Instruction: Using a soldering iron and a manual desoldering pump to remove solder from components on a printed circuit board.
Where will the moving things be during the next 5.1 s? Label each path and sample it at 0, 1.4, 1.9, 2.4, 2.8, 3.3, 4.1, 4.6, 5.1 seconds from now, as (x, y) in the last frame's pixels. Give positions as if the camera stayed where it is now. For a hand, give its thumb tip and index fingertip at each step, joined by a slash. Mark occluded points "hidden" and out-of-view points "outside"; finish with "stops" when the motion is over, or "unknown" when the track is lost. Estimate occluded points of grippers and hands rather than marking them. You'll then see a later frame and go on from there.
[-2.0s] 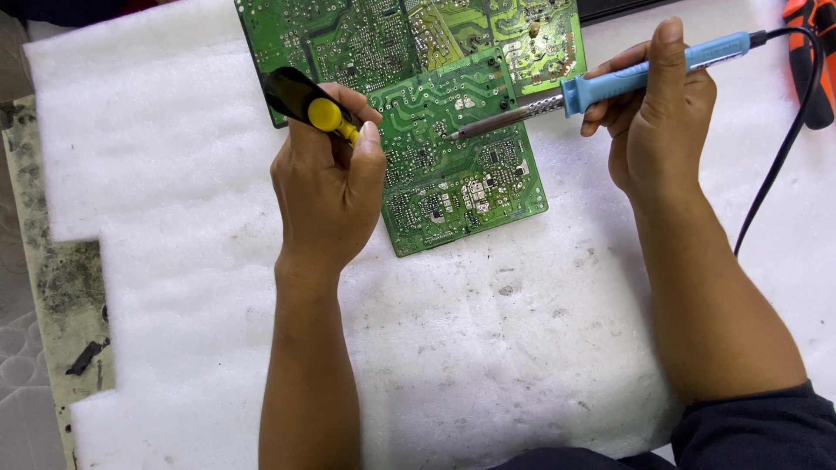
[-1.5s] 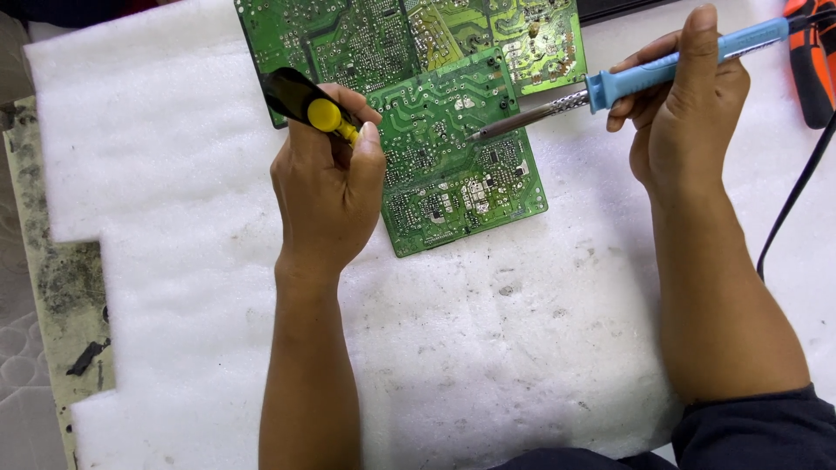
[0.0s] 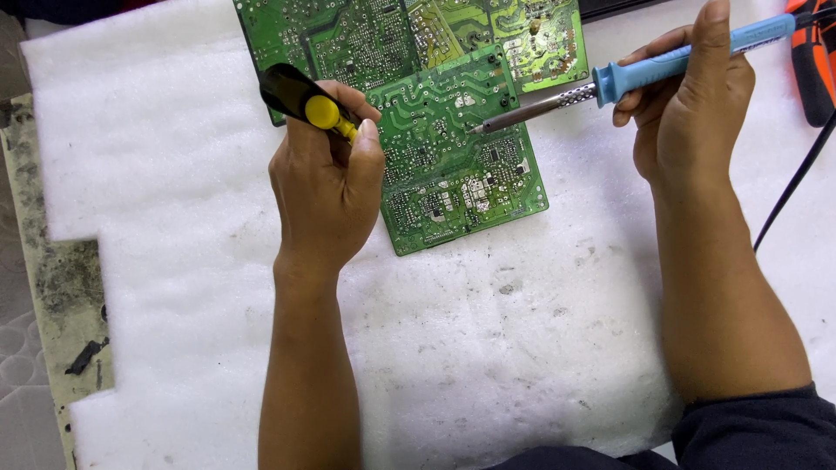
blue-handled soldering iron: (630, 77) (578, 89) (598, 80) (589, 92) (613, 89) (608, 75) (593, 82) (623, 91) (632, 65)
left hand: (362, 127)/(361, 114) (364, 129)/(363, 115) (365, 128)/(364, 115) (365, 129)/(361, 114) (366, 128)/(363, 116) (361, 128)/(360, 113) (360, 125)/(359, 111) (357, 118)/(357, 106) (387, 117)/(381, 95)
right hand: (722, 10)/(653, 53) (650, 37)/(589, 73) (676, 26)/(615, 63) (660, 32)/(599, 75) (690, 20)/(628, 71) (688, 17)/(625, 56) (664, 24)/(609, 66) (703, 14)/(640, 68) (722, 6)/(652, 48)

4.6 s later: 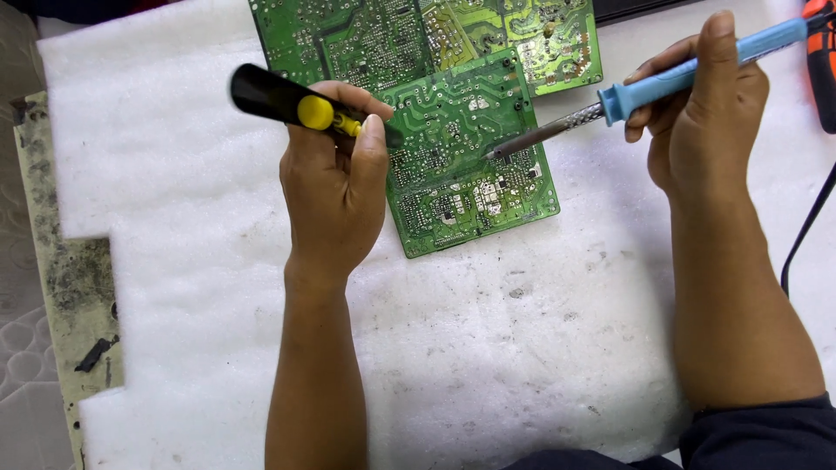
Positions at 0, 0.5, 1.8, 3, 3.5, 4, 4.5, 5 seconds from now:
blue-handled soldering iron: (637, 95) (648, 69) (632, 66) (553, 82) (524, 87) (534, 107) (586, 105) (665, 76)
black and yellow desoldering pump: (325, 116) (354, 114) (308, 108) (263, 109) (236, 110) (235, 104) (281, 106) (324, 111)
left hand: (372, 121)/(373, 110) (402, 121)/(395, 98) (346, 104)/(308, 79) (305, 101)/(269, 80) (283, 98)/(240, 81) (284, 95)/(250, 77) (329, 104)/(298, 84) (370, 110)/(347, 89)
right hand: (722, 19)/(655, 72) (741, 11)/(667, 52) (721, 18)/(653, 48) (623, 44)/(573, 67) (586, 57)/(543, 74) (596, 63)/(541, 90) (666, 37)/(606, 79) outside/(694, 41)

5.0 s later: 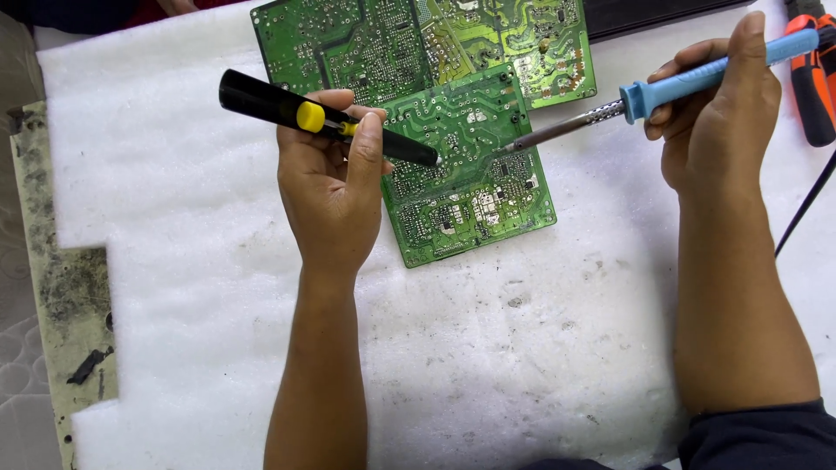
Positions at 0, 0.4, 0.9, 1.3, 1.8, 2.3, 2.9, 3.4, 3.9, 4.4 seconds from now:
blue-handled soldering iron: (657, 91) (643, 95) (664, 92) (675, 84) (638, 93) (631, 91) (619, 98) (630, 97) (639, 87) (622, 89)
black and yellow desoldering pump: (328, 123) (349, 127) (353, 130) (353, 131) (341, 130) (349, 132) (363, 133) stops
left hand: (373, 122)/(351, 101) (393, 128)/(371, 108) (400, 131)/(378, 112) (402, 131)/(380, 112) (389, 126)/(364, 111) (398, 132)/(372, 113) (414, 135)/(393, 121) stops
right hand: (761, 15)/(685, 59) (734, 20)/(667, 66) (761, 15)/(689, 59) (776, 12)/(704, 54) (728, 23)/(662, 64) (717, 28)/(655, 65) (705, 29)/(642, 72) (720, 24)/(656, 69) (731, 26)/(664, 63) (711, 30)/(644, 69)

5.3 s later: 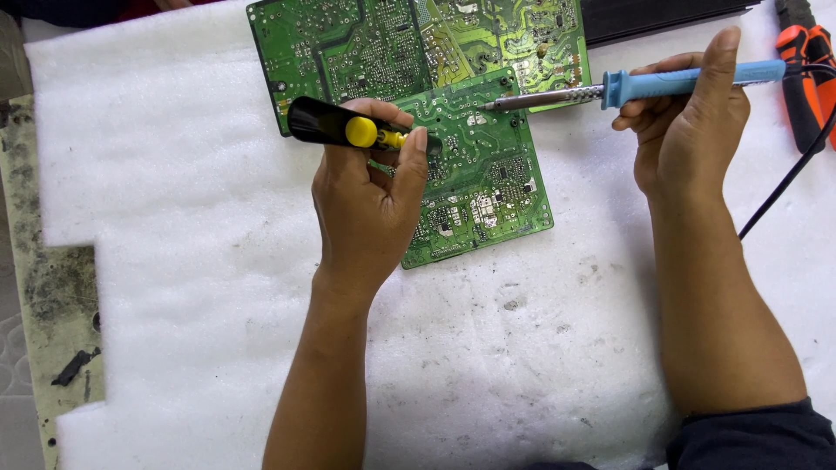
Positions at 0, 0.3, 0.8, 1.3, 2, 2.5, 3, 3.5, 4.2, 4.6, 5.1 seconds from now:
blue-handled soldering iron: (636, 86) (629, 83) (629, 81) (626, 80) (626, 83) (619, 86) (610, 87) (610, 87) (609, 88) (605, 89) (603, 93)
right hand: (732, 36)/(660, 70) (723, 41)/(651, 69) (722, 40)/(653, 66) (719, 42)/(652, 66) (715, 42)/(644, 65) (708, 47)/(638, 69) (691, 45)/(629, 68) (674, 46)/(631, 72) (649, 63)/(638, 70) (646, 63)/(639, 76) (643, 65)/(624, 78)

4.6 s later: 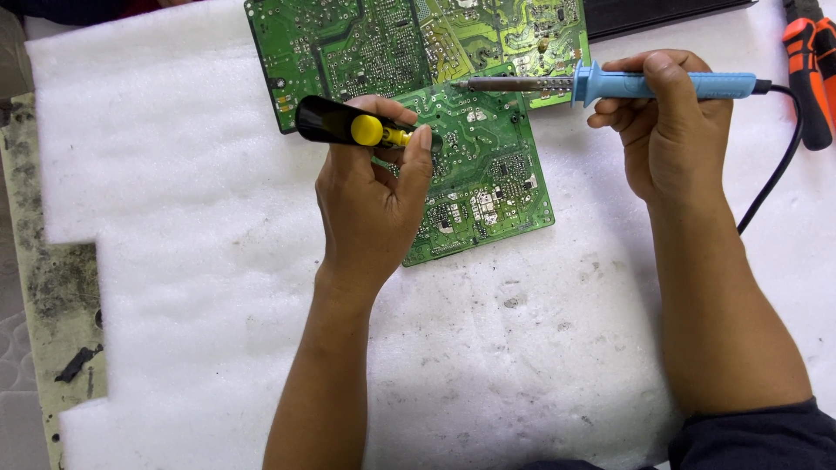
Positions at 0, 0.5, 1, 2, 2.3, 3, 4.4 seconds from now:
blue-handled soldering iron: (607, 84) (605, 87) (631, 68) (651, 67) (655, 66) (646, 67) (641, 71)
right hand: (649, 57)/(641, 70) (646, 59)/(627, 73) (650, 55)/(661, 51) (685, 34)/(687, 48) (689, 34)/(691, 49) (680, 37)/(680, 50) (673, 40)/(673, 54)

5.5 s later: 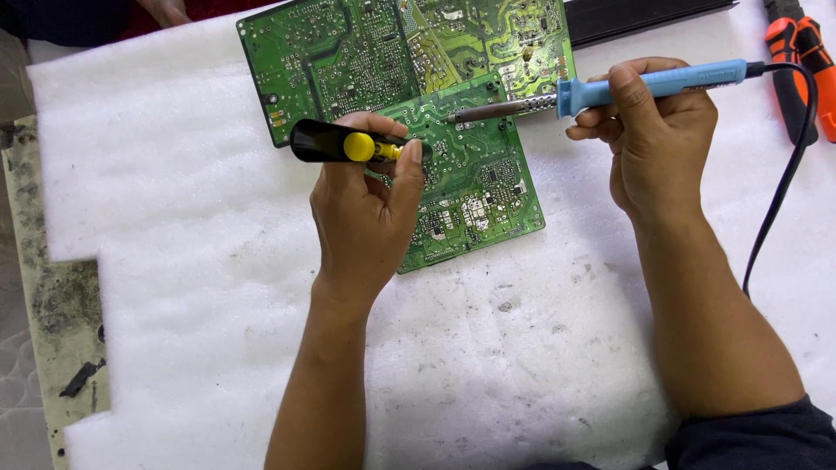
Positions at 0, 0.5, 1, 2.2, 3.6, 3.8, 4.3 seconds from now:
blue-handled soldering iron: (593, 94) (592, 94) (589, 94) (539, 109) (501, 131) (515, 120) (536, 112)
black and yellow desoldering pump: (364, 148) (366, 149) (292, 137) (284, 138) (253, 139) stops
left hand: (413, 148)/(389, 134) (414, 148)/(391, 136) (344, 132)/(325, 122) (339, 131)/(319, 122) (308, 129)/(284, 116) stops
right hand: (615, 67)/(620, 73) (615, 69)/(618, 75) (613, 70)/(615, 75) (574, 93)/(560, 91) (543, 124)/(525, 113) (560, 112)/(542, 103) (587, 96)/(562, 93)

